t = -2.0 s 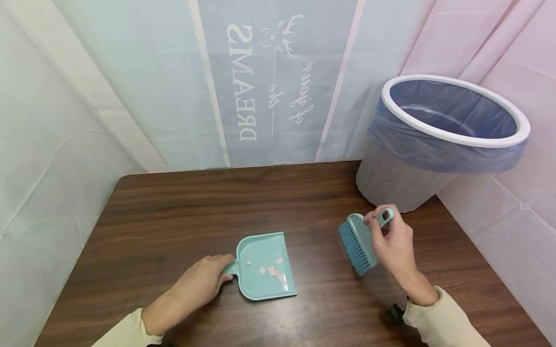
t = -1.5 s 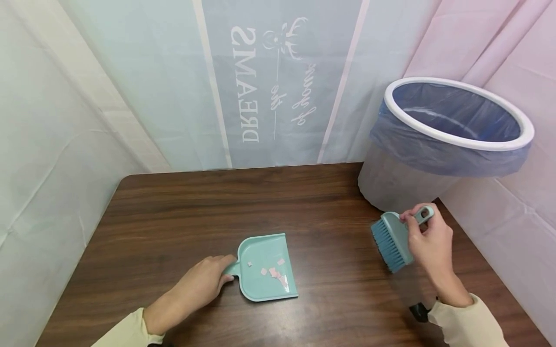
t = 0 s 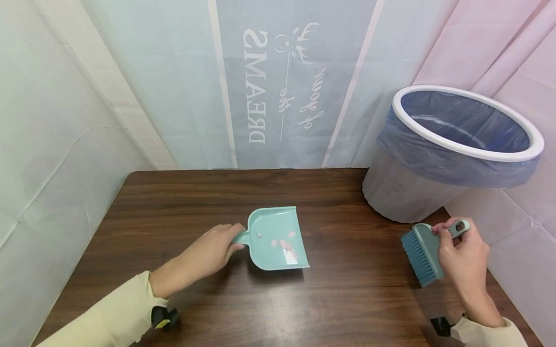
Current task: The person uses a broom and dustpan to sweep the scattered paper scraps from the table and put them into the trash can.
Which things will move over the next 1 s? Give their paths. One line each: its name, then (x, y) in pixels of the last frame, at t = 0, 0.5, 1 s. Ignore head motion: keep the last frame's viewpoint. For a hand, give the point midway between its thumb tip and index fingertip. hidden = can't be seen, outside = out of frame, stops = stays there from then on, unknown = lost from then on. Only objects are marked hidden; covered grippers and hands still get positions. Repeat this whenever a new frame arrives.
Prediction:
teal dustpan: (275, 238) (287, 203) (304, 162)
pile of pink paper scraps: (285, 245) (298, 210) (317, 169)
left hand: (247, 244) (257, 204) (273, 162)

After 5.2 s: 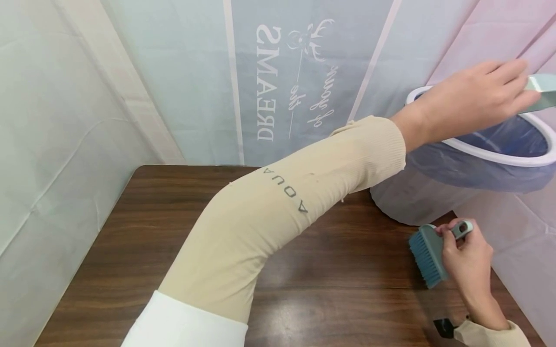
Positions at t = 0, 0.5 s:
teal dustpan: (540, 94) (509, 84)
left hand: (533, 81) (504, 39)

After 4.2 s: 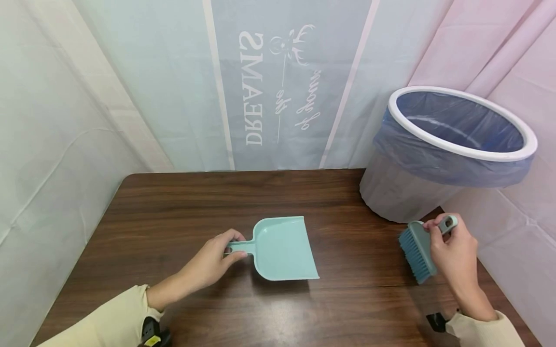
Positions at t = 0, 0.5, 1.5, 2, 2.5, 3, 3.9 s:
teal dustpan: (281, 249) (275, 258) (278, 260) stops
teal hand brush: (420, 249) (421, 249) (416, 247) (373, 236) (319, 253) (300, 260) (291, 260)
left hand: (249, 253) (245, 261) (251, 262) (252, 261) (253, 260) (254, 260) (258, 261)
right hand: (442, 224) (444, 225) (435, 222) (381, 236) (326, 277) (295, 296) (277, 306)

